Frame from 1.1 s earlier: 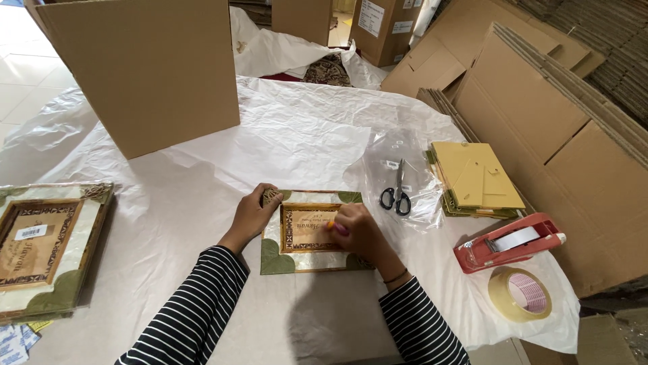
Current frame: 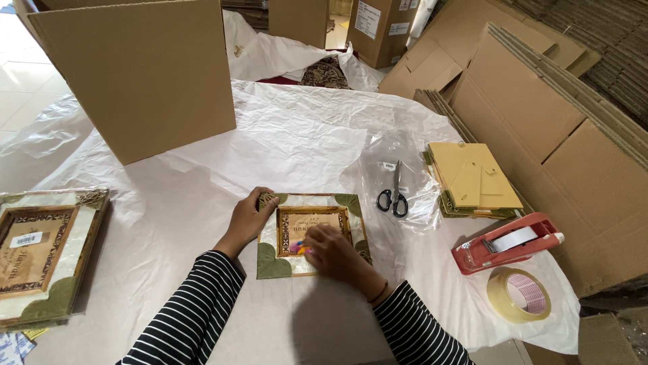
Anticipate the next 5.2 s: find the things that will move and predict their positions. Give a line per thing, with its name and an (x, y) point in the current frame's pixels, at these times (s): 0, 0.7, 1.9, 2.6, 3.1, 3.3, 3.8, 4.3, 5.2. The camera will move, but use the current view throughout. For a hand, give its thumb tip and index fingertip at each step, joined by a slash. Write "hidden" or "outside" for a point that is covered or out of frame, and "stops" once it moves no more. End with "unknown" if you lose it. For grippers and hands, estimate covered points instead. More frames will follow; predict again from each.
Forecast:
white photo frame with green corners: (313, 234) (312, 233) (313, 235) (313, 234) (314, 233) (314, 232) (315, 231) (312, 254) (299, 193)
pink and orange cloth: (299, 247) hidden (352, 209) (365, 252) (365, 209) (368, 205) (374, 200) (367, 204) (392, 198)
left hand: (278, 199)/(274, 193) (278, 199)/(274, 193) (279, 200)/(275, 193) (278, 198)/(274, 193) (275, 197)/(273, 189) (270, 192)/(273, 184) (271, 189)/(273, 184) (257, 202)/(281, 216) (269, 189)/(275, 173)
right hand: (304, 251)/(307, 249) (323, 249)/(329, 248) (353, 214)/(356, 212) (365, 256)/(364, 249) (355, 212)/(363, 209) (354, 206)/(361, 204) (364, 197)/(368, 199) (353, 202)/(358, 204) (382, 188)/(387, 194)

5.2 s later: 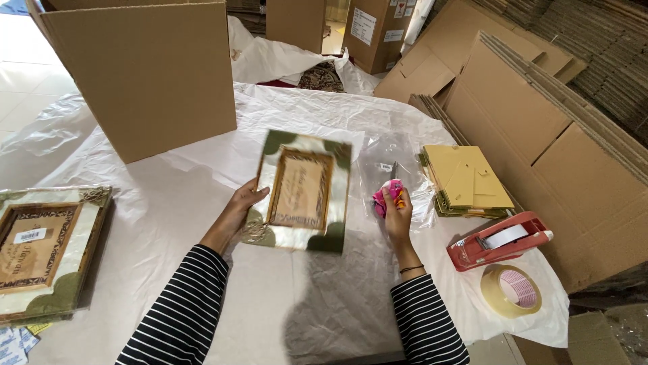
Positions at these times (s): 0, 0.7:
white photo frame with green corners: (300, 192) (289, 177)
pink and orange cloth: (390, 197) (348, 209)
left hand: (271, 188)/(276, 172) (294, 208)/(281, 190)
right hand: (380, 187)/(385, 193) (342, 213)/(344, 206)

